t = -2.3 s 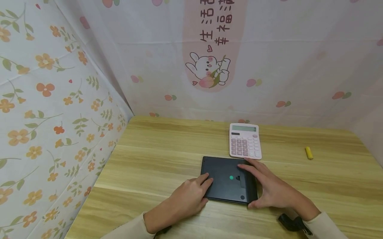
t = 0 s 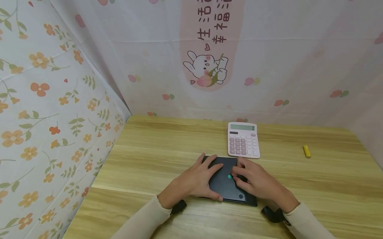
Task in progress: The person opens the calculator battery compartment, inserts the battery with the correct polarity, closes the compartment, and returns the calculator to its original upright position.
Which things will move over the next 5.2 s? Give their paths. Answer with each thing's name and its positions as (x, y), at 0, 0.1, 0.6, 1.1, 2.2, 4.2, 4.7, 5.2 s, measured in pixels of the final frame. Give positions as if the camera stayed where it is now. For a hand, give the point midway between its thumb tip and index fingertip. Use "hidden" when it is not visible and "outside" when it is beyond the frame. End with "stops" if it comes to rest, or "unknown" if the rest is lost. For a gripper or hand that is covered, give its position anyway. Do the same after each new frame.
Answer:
black battery cover: hidden hidden (243, 178) (243, 178) (246, 178) (278, 169) (278, 169) (278, 173)
right hand: (236, 180) (236, 180) (236, 179) (237, 181) (242, 180) (275, 174) (276, 169) (300, 155)

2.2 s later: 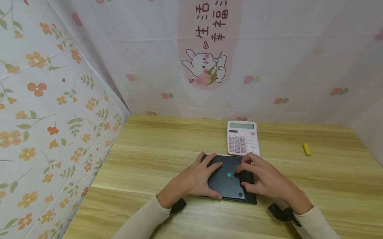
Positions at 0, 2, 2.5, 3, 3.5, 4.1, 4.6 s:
black battery cover: (246, 177) (278, 168) (278, 167) (277, 171) stops
right hand: (242, 179) (275, 173) (276, 167) (299, 154) (309, 148) (308, 151) (307, 153)

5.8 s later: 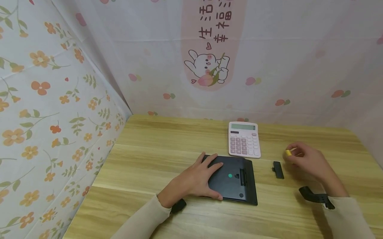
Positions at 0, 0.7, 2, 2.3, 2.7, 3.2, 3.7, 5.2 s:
yellow battery: (289, 153) (271, 160) (253, 167) (248, 171) (244, 173) stops
right hand: (289, 154) (271, 160) (253, 168) (248, 171) (244, 174) (241, 171) (243, 172) (244, 184)

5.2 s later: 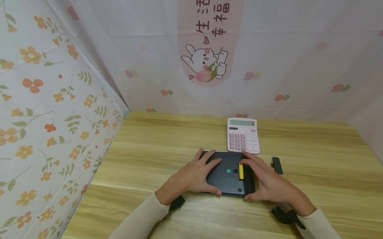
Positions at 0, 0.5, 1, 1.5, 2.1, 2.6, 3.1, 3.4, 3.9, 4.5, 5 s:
black battery cover: (277, 165) (277, 165) (277, 165) (277, 165) (277, 165) (277, 166) (273, 167) (267, 167) (251, 169) (246, 171) (245, 172)
right hand: (243, 180) (243, 183) (242, 183) (243, 181) (272, 170) (277, 172) (273, 171) (265, 172) (252, 172) (245, 175) (244, 175)

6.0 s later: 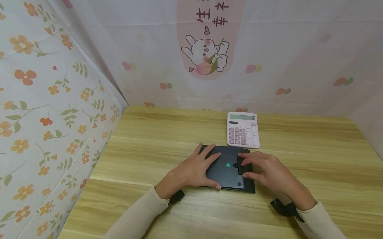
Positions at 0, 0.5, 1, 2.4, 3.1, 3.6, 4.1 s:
right hand: (245, 173) (244, 173) (245, 173) (244, 173) (244, 173) (249, 165) (247, 160)

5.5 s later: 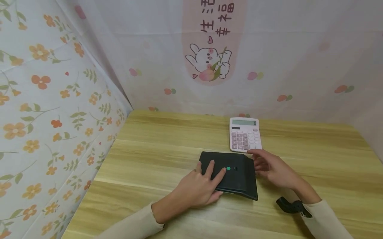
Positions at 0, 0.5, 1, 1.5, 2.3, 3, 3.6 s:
black desktop calculator: (228, 174) (229, 167) (225, 159) (222, 164) (217, 168) (210, 169) (206, 164)
black battery cover: (242, 171) (238, 160) hidden hidden hidden hidden hidden
left hand: (226, 181) (215, 170) (207, 161) (202, 164) (196, 180) (192, 183) (190, 180)
right hand: (254, 163) (256, 161) (259, 155) (253, 150) (242, 150) (235, 154) (222, 177)

